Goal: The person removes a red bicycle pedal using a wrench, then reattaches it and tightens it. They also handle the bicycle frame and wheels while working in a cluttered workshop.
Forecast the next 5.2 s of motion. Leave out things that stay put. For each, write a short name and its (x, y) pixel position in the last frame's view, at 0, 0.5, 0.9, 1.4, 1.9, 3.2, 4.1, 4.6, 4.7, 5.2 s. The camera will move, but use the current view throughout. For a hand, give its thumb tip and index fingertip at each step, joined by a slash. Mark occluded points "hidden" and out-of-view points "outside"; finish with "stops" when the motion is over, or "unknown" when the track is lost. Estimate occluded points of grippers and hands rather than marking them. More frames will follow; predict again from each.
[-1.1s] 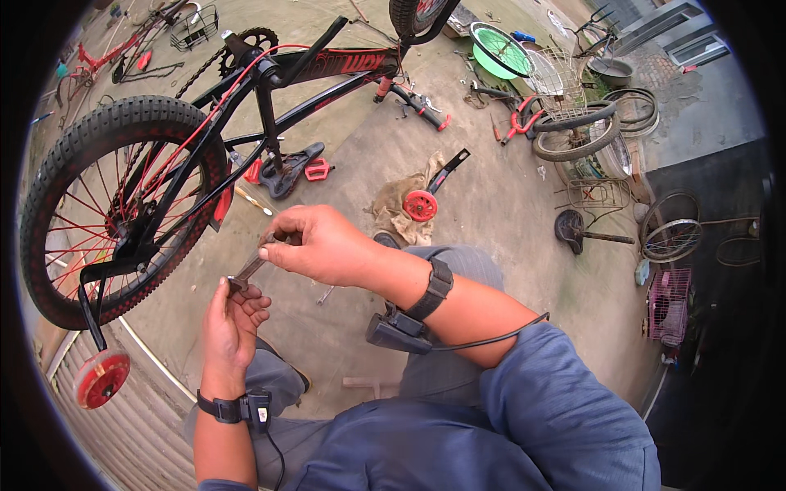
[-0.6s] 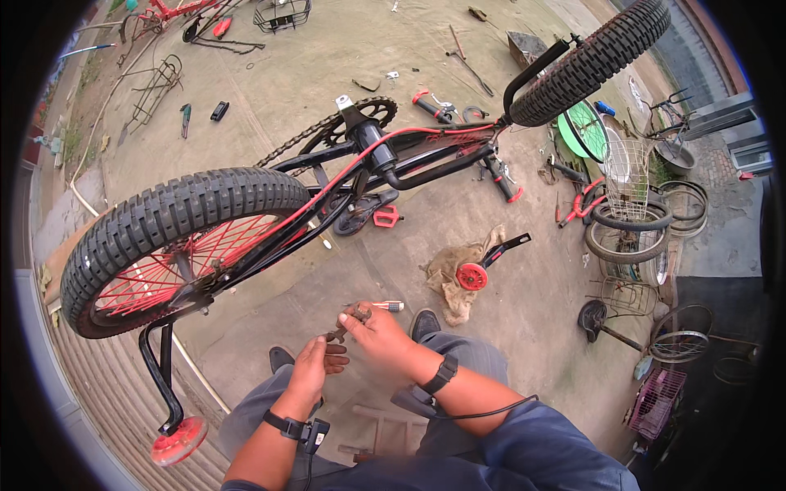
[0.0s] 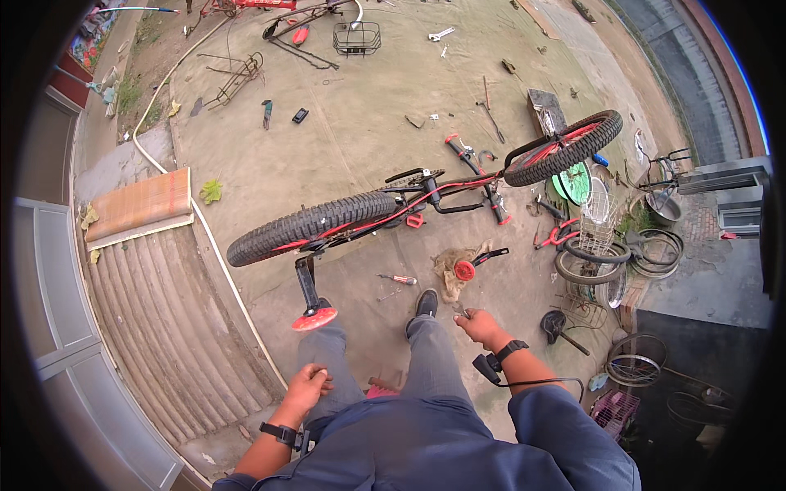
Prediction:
short dark metal wrench: (463, 313) (424, 317) (445, 303) (404, 300) (321, 288) (284, 97) (445, 82) (464, 44) (463, 40) (453, 52)
left hand: (322, 371)/(325, 368) (242, 397)/(246, 395) (241, 408)/(246, 404) (188, 379)/(195, 377) (144, 363)/(150, 359) (129, 169)/(132, 172) (215, 63)/(212, 69) (274, 16)/(268, 21) (281, 8)/(275, 14) (299, 11)/(292, 15)
right hand: (453, 317)/(462, 320) (424, 314)/(423, 330) (447, 295)/(438, 317) (405, 298)/(399, 312) (323, 292)/(326, 301) (284, 92)/(279, 109) (446, 80)/(436, 88) (457, 40)/(457, 48) (456, 36)/(457, 44) (449, 49)/(450, 55)

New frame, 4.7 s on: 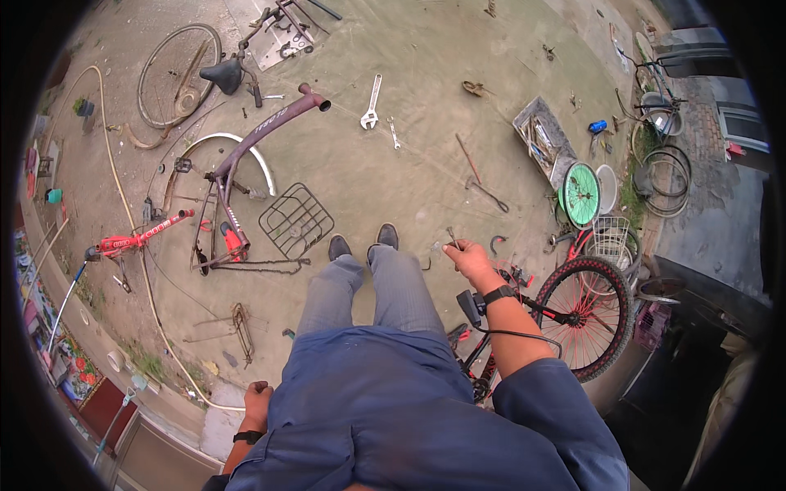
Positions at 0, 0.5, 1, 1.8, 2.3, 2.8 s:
short dark metal wrench: (453, 239) (413, 150) (398, 148) (419, 164) (423, 238) (419, 344)
silver double open-ended wrench: (394, 133) (394, 133) (394, 133) (412, 151) (425, 210) (405, 313)
left hand: (270, 389)/(266, 384) (297, 392)/(295, 394) (299, 417)/(294, 416) (263, 314)/(262, 315) (330, 203)/(332, 204) (407, 310)/(401, 315)
right hand: (444, 248)/(448, 251) (407, 155)/(413, 160) (395, 150)/(402, 152) (415, 168)/(418, 176) (411, 243)/(408, 244) (413, 354)/(413, 342)

